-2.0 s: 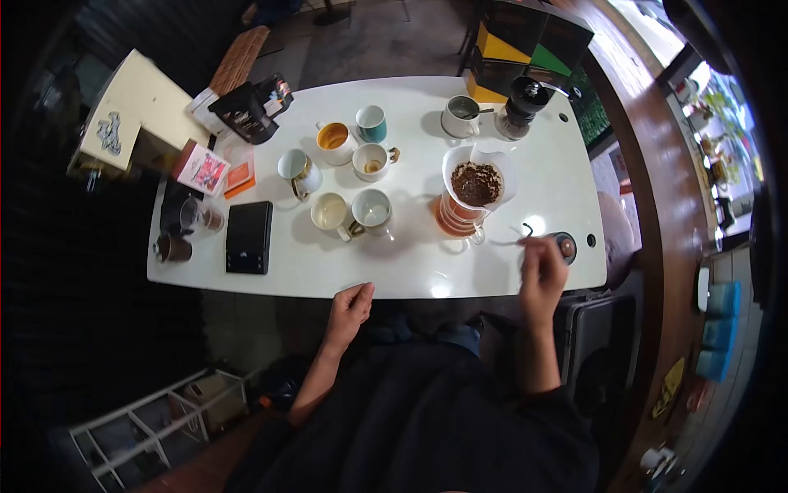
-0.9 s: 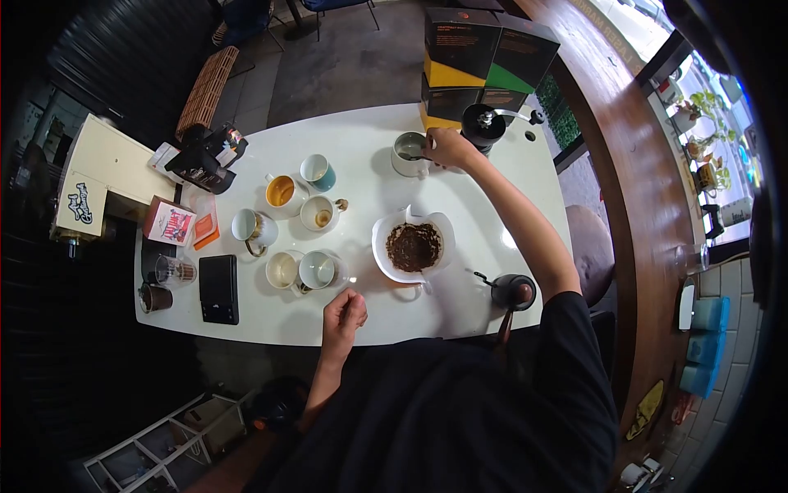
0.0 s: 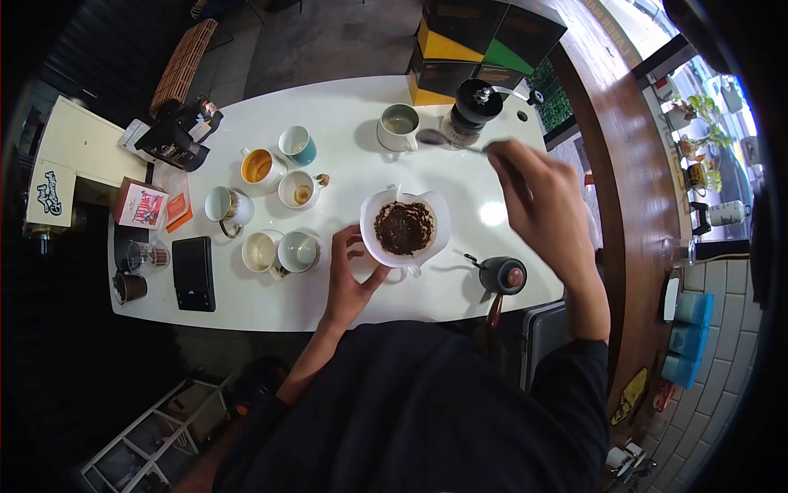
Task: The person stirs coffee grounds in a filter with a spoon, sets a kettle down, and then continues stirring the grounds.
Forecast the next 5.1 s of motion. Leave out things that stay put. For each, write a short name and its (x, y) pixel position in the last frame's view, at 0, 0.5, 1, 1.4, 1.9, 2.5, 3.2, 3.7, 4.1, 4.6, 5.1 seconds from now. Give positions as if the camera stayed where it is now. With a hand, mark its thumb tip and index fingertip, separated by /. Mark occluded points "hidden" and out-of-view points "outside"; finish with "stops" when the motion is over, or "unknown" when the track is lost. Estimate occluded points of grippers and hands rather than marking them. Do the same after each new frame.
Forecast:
metal spoon: (451, 144) (413, 216) (401, 237) (415, 250) (414, 247) (413, 240) (418, 237) (416, 251) (425, 244) (418, 251) (418, 239)
left hand: (393, 266)/(362, 227) (410, 262)/(381, 215) (397, 257)/(386, 224) (393, 260)/(391, 237) (394, 259)/(389, 236) (394, 259)/(391, 236) (394, 259)/(390, 234) stops
right hand: (497, 170)/(499, 159) (453, 258)/(432, 228) (440, 278)/(420, 251) (456, 287)/(442, 263) (443, 281)/(433, 262) (431, 274)/(427, 257) (439, 265)/(437, 251) (454, 282)/(438, 261) (475, 272)/(454, 251) (453, 278)/(441, 264) (451, 255)/(444, 241)

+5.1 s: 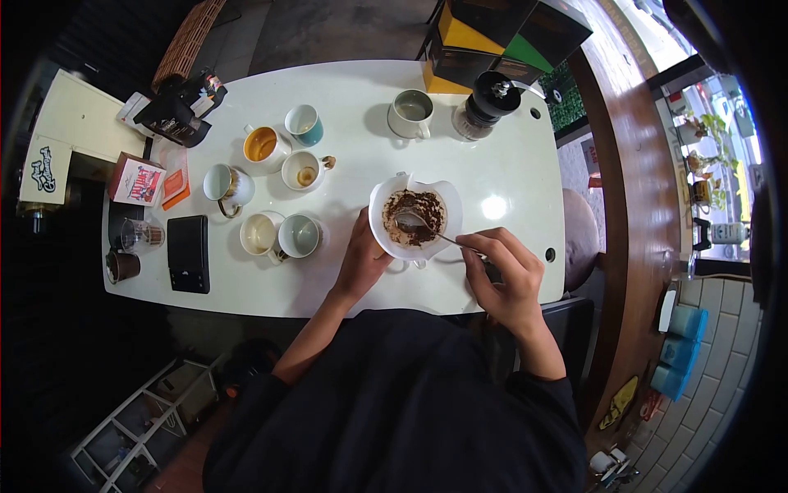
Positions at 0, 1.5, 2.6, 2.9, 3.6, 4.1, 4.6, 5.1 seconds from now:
metal spoon: (433, 233) (437, 238) (463, 230) (444, 233) (439, 221) (432, 224) stops
white coffee dripper with paper filter and grounds: (415, 217) (410, 218) (395, 211) (398, 208) (410, 210) (413, 212) stops
right hand: (466, 252)/(461, 237) (460, 255)/(458, 246) (496, 241)/(485, 237) (473, 243)/(463, 239) (455, 241)/(451, 232) (456, 241)/(445, 227) stops

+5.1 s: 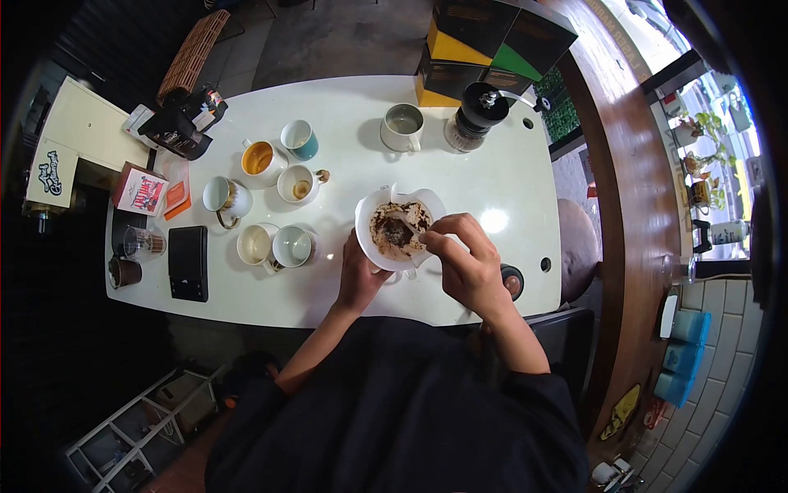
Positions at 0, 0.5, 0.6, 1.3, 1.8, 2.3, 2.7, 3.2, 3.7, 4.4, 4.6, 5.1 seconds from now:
metal spoon: (414, 230) (395, 255) (398, 255) (415, 236) (407, 247) (405, 246) (409, 235) (409, 235) (412, 247) (422, 243) (410, 248) (414, 238)
right hand: (442, 251)/(425, 236) (423, 293)/(400, 281) (426, 291)/(406, 276) (441, 268)/(424, 249) (432, 278)/(412, 264) (425, 280)/(409, 260) (434, 272)/(417, 252) (431, 273)/(412, 252) (435, 277)/(426, 260) (442, 262)/(437, 249) (431, 265)/(423, 254) (431, 254)/(426, 243)

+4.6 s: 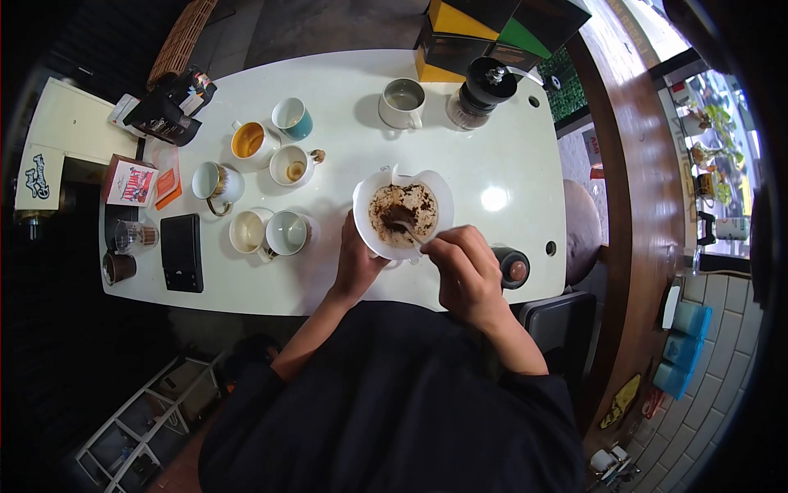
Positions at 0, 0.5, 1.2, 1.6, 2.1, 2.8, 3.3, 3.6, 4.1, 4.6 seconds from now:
metal spoon: (412, 234) (418, 223) (421, 227) (436, 239) stops
black gooseneck kettle: (510, 267) (510, 267) (510, 267) (510, 267) (510, 267) (507, 270) (501, 256) (502, 257) (528, 235) (537, 201)
right hand: (437, 254)/(429, 244) (436, 242)/(432, 231) (445, 251)/(438, 237) (452, 272)/(456, 256) (510, 309)/(513, 321) (495, 285)/(491, 300) (488, 273)/(485, 289) (492, 275)/(486, 291) (518, 262)/(518, 281) (526, 240)/(533, 261)

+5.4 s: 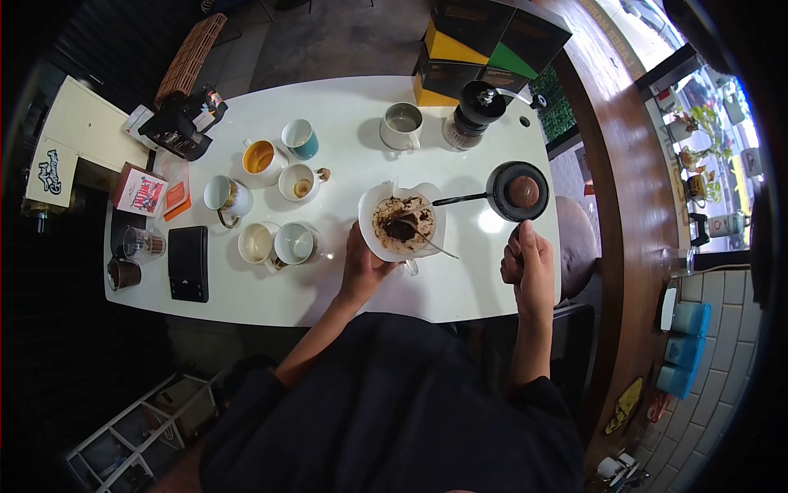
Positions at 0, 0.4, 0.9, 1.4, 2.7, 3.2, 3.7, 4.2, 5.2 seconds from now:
black gooseneck kettle: (517, 192) (522, 193) (526, 193) (525, 188) (502, 177) (519, 220) (525, 243) (524, 251) (512, 236)
right hand: (525, 220)/(520, 254) (529, 221)/(523, 256) (533, 221)/(526, 255) (533, 217)/(525, 251) (513, 202)/(510, 241) (532, 238)/(520, 264) (531, 254)/(518, 277) (527, 258)/(515, 281) (449, 261)/(465, 268)

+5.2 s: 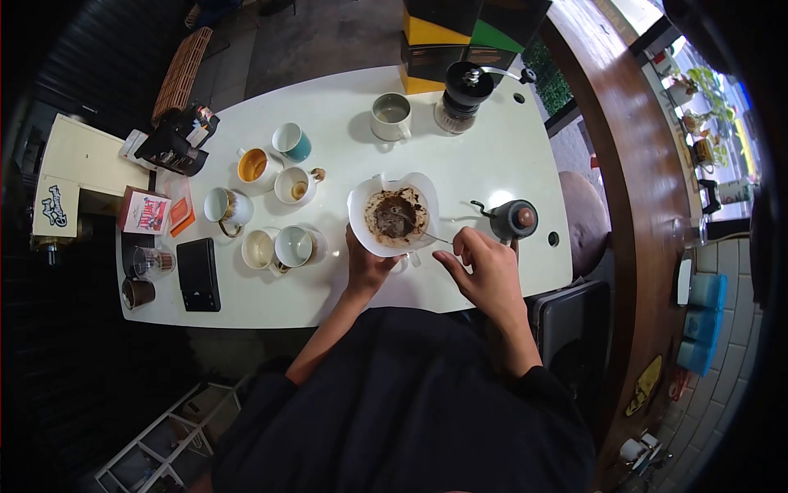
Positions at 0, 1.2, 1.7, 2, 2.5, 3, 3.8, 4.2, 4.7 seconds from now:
metal spoon: (433, 238) (406, 232) (417, 225) (404, 231) (410, 210) (408, 211) (404, 222) (405, 226) (410, 220)
left hand: (403, 256)/(377, 221) (400, 244)/(378, 201) (404, 250)/(376, 207) (409, 247)/(372, 203) (405, 244)/(374, 207) (404, 243)/(378, 206) stops
right hand: (444, 250)/(462, 256) (421, 256)/(416, 238) (426, 247)/(423, 229) (412, 257)/(410, 245) (418, 232)/(417, 222) (418, 231)/(415, 220) (417, 238)/(413, 228) (429, 244)/(424, 235) (433, 240)/(430, 229)

